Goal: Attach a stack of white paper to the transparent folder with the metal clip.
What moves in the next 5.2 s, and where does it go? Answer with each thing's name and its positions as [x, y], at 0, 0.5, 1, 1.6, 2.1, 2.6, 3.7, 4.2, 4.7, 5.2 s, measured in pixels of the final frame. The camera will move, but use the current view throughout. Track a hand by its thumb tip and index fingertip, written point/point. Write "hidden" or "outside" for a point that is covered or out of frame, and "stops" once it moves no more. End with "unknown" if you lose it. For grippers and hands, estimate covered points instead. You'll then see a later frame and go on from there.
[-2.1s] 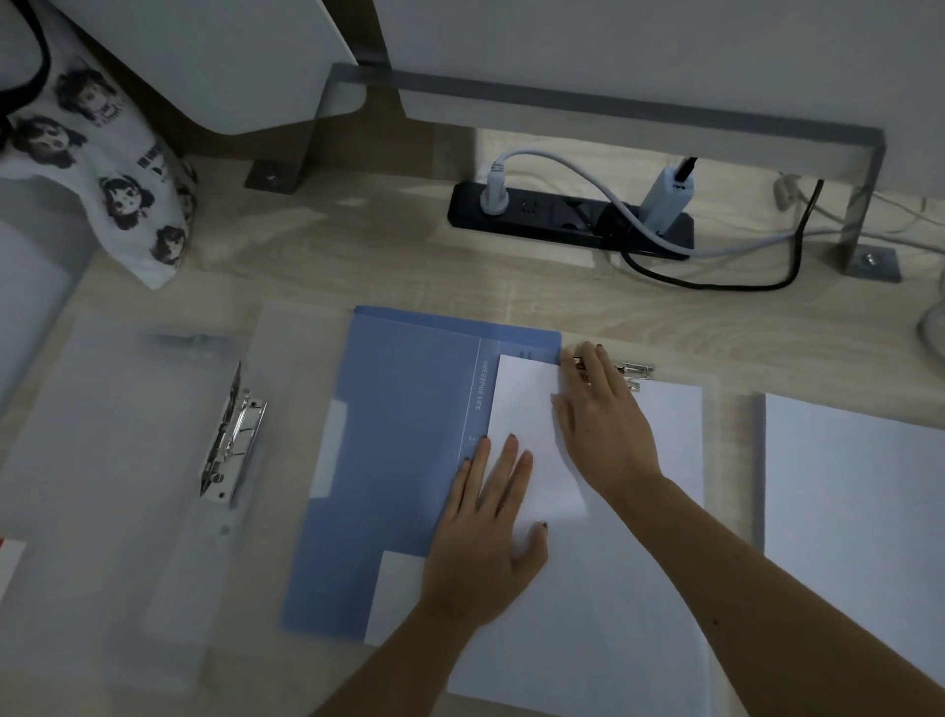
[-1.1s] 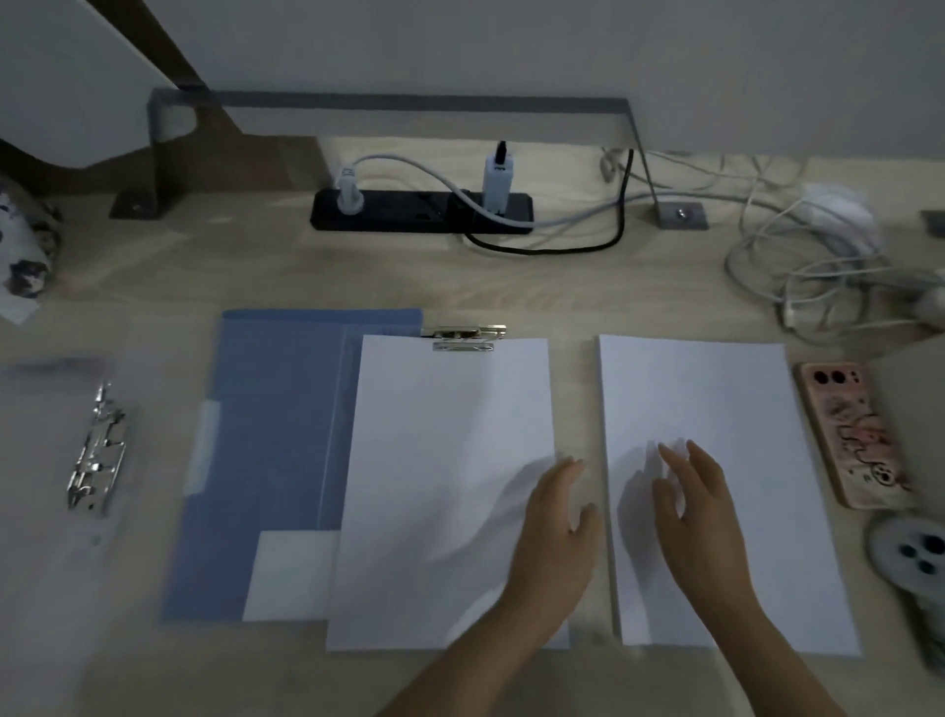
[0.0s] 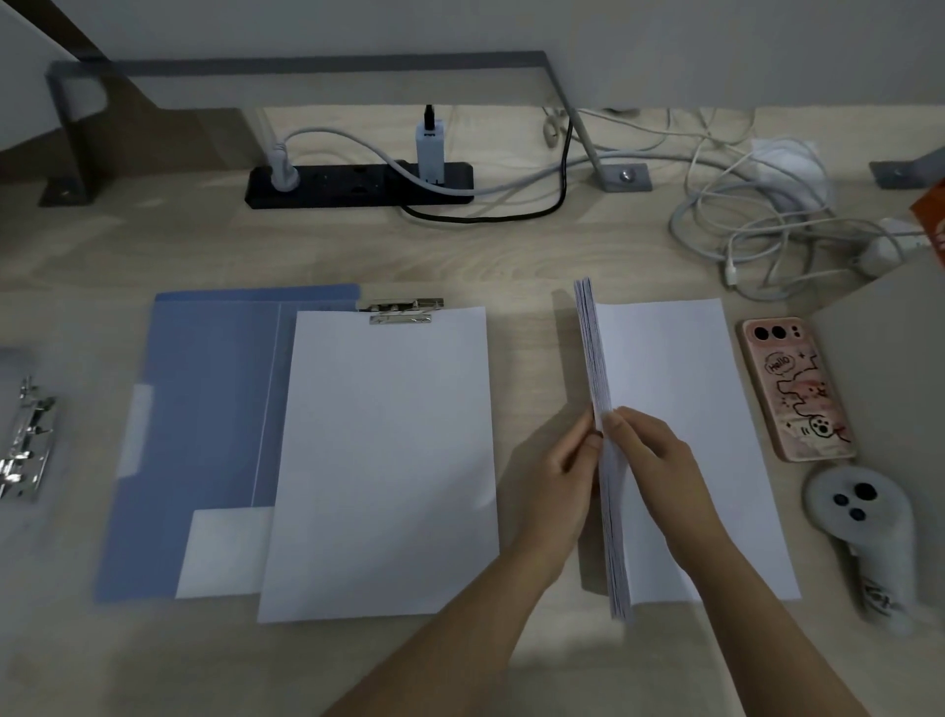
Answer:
stack of white paper: [664, 446] [664, 446] [666, 447] [660, 450] [475, 378] [197, 436] [165, 453] [166, 457] [169, 456] [164, 463]
left hand: [602, 431]/[604, 399] [591, 429]/[592, 398] [580, 433]/[591, 400] [585, 432]/[567, 425] [373, 371]/[373, 346] outside outside outside outside outside/[16, 478]
right hand: [610, 414]/[599, 404] [607, 416]/[597, 402] [611, 421]/[607, 406] [632, 417]/[614, 408] [555, 422]/[551, 395] [256, 470]/[243, 439] [206, 495]/[213, 462] stops

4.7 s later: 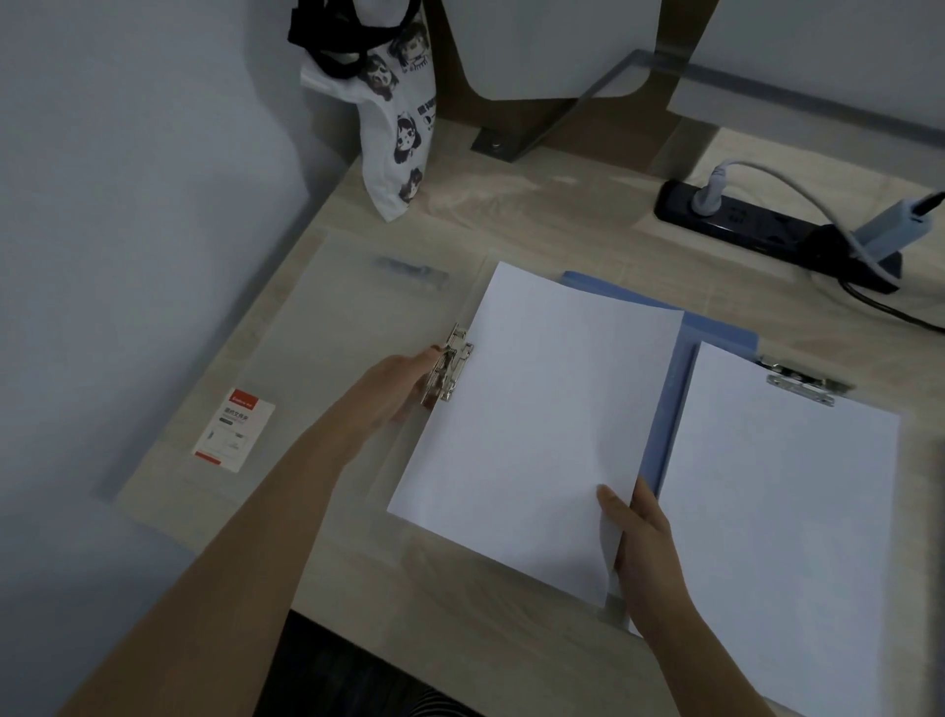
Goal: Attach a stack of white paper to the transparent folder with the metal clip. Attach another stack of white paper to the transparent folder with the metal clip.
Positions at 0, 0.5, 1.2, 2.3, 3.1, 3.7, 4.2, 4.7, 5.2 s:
transparent folder with metal clips: [650, 455] [648, 454] [647, 458] [859, 534] [721, 498] [641, 451] stops
transparent folder with metal clips: [325, 377] [325, 377] [325, 377] [325, 377] [325, 377] [325, 377] [351, 404] [355, 368] [675, 429]
stack of white paper: [546, 424] [541, 429] [538, 428] [916, 566] [724, 500] [642, 450] stops
left hand: [440, 345]/[437, 374] [444, 367]/[447, 393] [435, 397]/[426, 404] [841, 517]/[873, 505] [607, 489]/[593, 465] [404, 398]/[377, 358] [294, 370]/[240, 366] [224, 337]/[239, 385] [583, 370]/[566, 393]
right hand: [601, 488]/[600, 456] [600, 490]/[598, 457] [602, 491]/[600, 463] outside/[912, 504] [797, 563]/[816, 513] [641, 436]/[641, 394] [438, 423]/[444, 411] [434, 378]/[450, 359] [797, 484]/[788, 462]

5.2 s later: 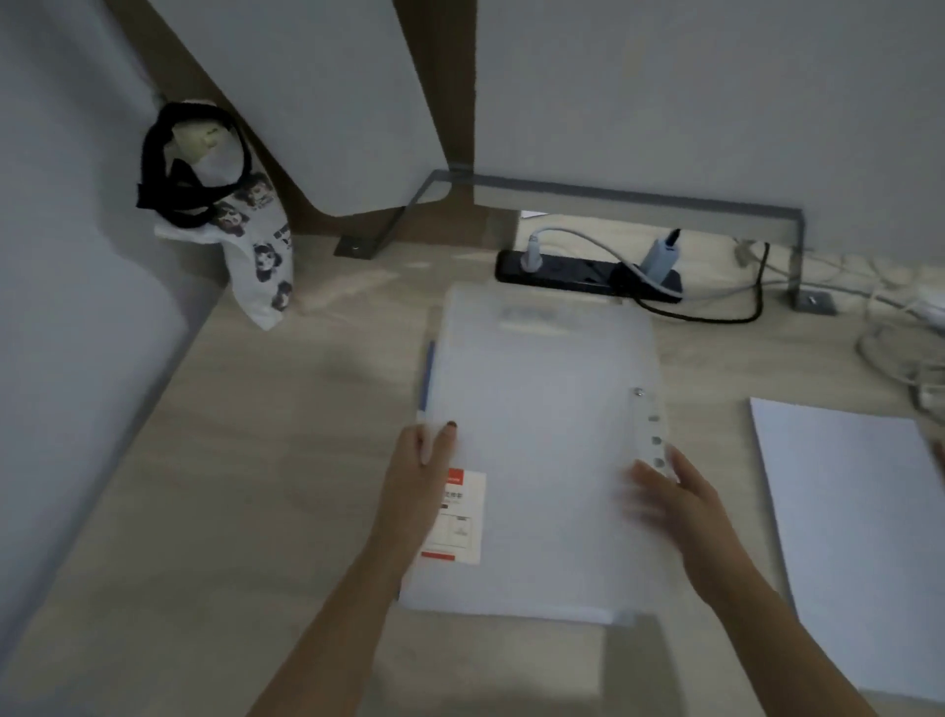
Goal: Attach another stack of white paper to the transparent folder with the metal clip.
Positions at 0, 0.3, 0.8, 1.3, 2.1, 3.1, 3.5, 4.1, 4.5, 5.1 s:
blue folder: [427, 384] [427, 384] [427, 384] [393, 465] [488, 480] [393, 462] stops
transparent folder with metal clips: [514, 476] [514, 476] [514, 476] [514, 476] [500, 631] [417, 607] [423, 608] hidden hidden hidden
transparent folder with metal clips: [543, 451] [650, 511] [668, 502] [668, 502] [668, 502] [668, 502] [668, 502] [659, 504] [679, 493] [539, 467]
left hand: [449, 420]/[442, 443] [548, 483]/[530, 454] [447, 446]/[446, 476] [339, 440]/[347, 465] [387, 464]/[392, 487] [330, 466]/[325, 448] [343, 462]/[305, 434] [606, 514]/[564, 458] [635, 454]/[600, 440] [393, 419]/[419, 422]
right hand: [631, 471]/[630, 455] [737, 544]/[760, 526] [584, 500]/[610, 443] [482, 539]/[508, 504] [568, 505]/[592, 450] [597, 532]/[626, 472] [586, 510]/[615, 465] [769, 529]/[774, 498] [804, 460]/[750, 451] [537, 485]/[537, 442]

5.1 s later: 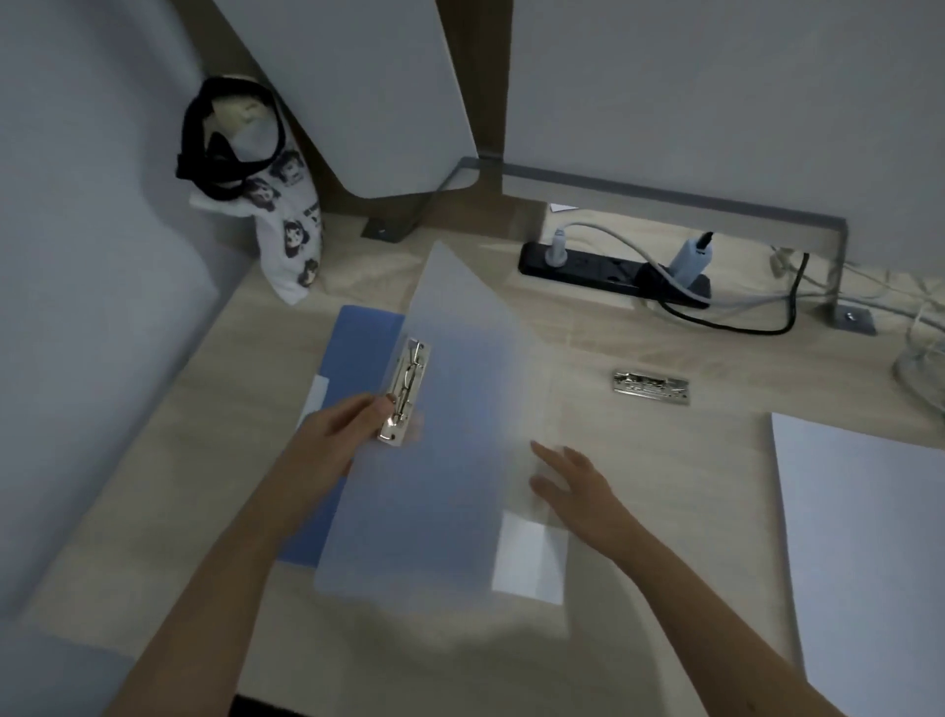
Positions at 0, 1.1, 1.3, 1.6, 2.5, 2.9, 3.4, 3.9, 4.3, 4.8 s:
transparent folder with metal clips: [532, 458] [549, 465] [551, 468] stops
left hand: [388, 400]/[413, 405] [354, 470]/[367, 477] [361, 435]/[373, 451] [376, 360]/[381, 398] [596, 435]/[578, 418] [612, 422]/[586, 388] [608, 428]/[587, 384] [605, 424]/[587, 380] [781, 542]/[780, 501] [840, 534]/[839, 531]
right hand: [530, 476]/[534, 434] [564, 511]/[584, 456] [566, 514]/[585, 458] [564, 513]/[584, 458] [623, 424]/[639, 387] [629, 392]/[632, 363] [693, 359]/[691, 359] [816, 457]/[790, 442] [846, 556]/[829, 530] [860, 536]/[831, 519]

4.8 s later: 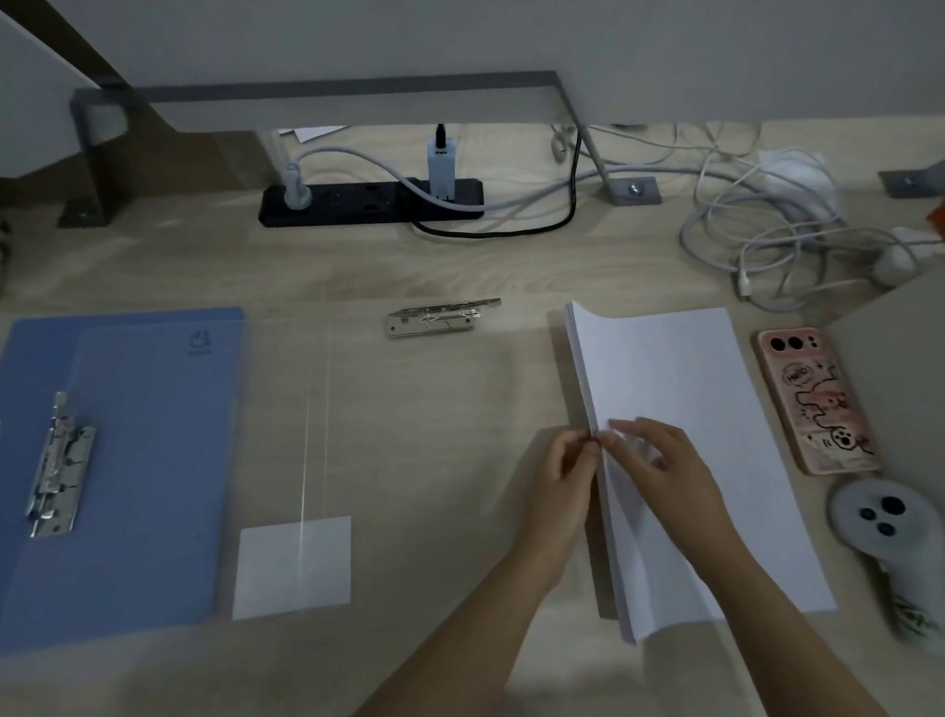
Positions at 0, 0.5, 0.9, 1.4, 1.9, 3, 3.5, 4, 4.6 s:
stack of white paper: [687, 461] [695, 463] [694, 461] [694, 463] [692, 463] [685, 467] [614, 455] [458, 490] [448, 464]
left hand: [599, 439]/[607, 434] [634, 443]/[621, 424] [630, 444]/[618, 422] [626, 446]/[616, 428] [624, 448]/[618, 431] [595, 433]/[609, 444] [507, 446]/[519, 428] [356, 477]/[361, 466] [335, 446]/[336, 461]
right hand: [604, 440]/[601, 423] [627, 432]/[615, 433] [632, 432]/[619, 427] [625, 433]/[611, 426] [625, 435]/[613, 427] [629, 439]/[617, 427] [698, 417]/[690, 410] [529, 433]/[521, 445] [521, 412]/[517, 416]

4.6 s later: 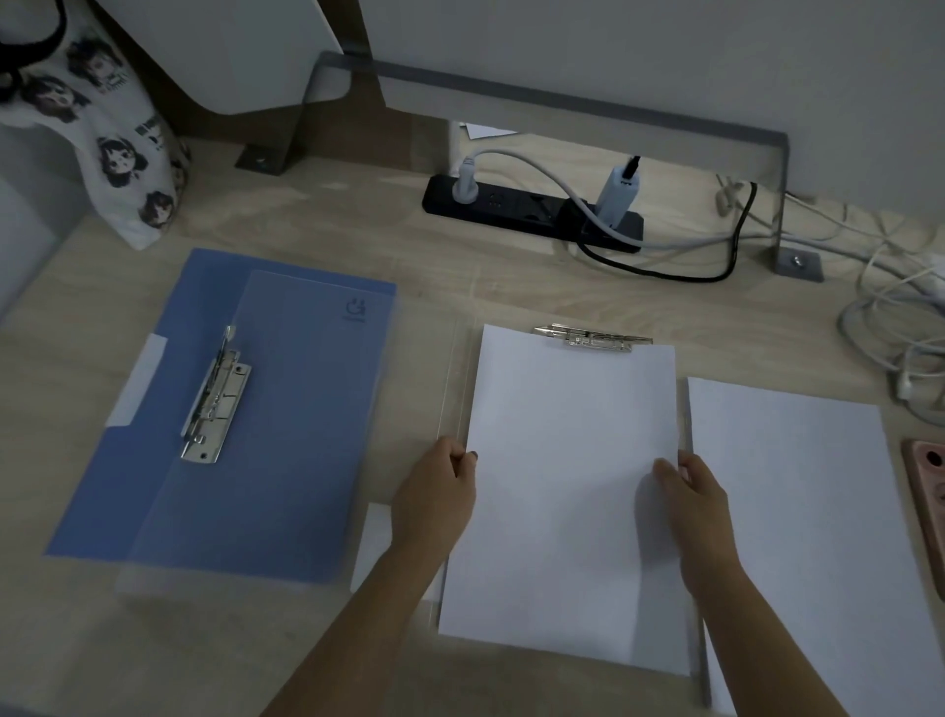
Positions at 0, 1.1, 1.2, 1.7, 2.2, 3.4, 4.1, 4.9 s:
stack of white paper: [812, 544] [812, 544] [812, 544] [812, 544] [812, 544] [812, 544] [742, 558] [742, 558]
left hand: [468, 443]/[466, 458] [468, 450]/[451, 426] [465, 489]/[480, 427] [527, 476]/[498, 416] [525, 479]/[497, 418] [524, 478]/[496, 416] [738, 540]/[695, 471] [735, 550]/[684, 477]
right hand: [659, 459]/[652, 462] [644, 469]/[668, 448] [644, 454]/[643, 426] [634, 374]/[651, 358] [634, 349]/[664, 337] [547, 361]/[536, 322] [880, 541]/[898, 525] [919, 519]/[911, 508]

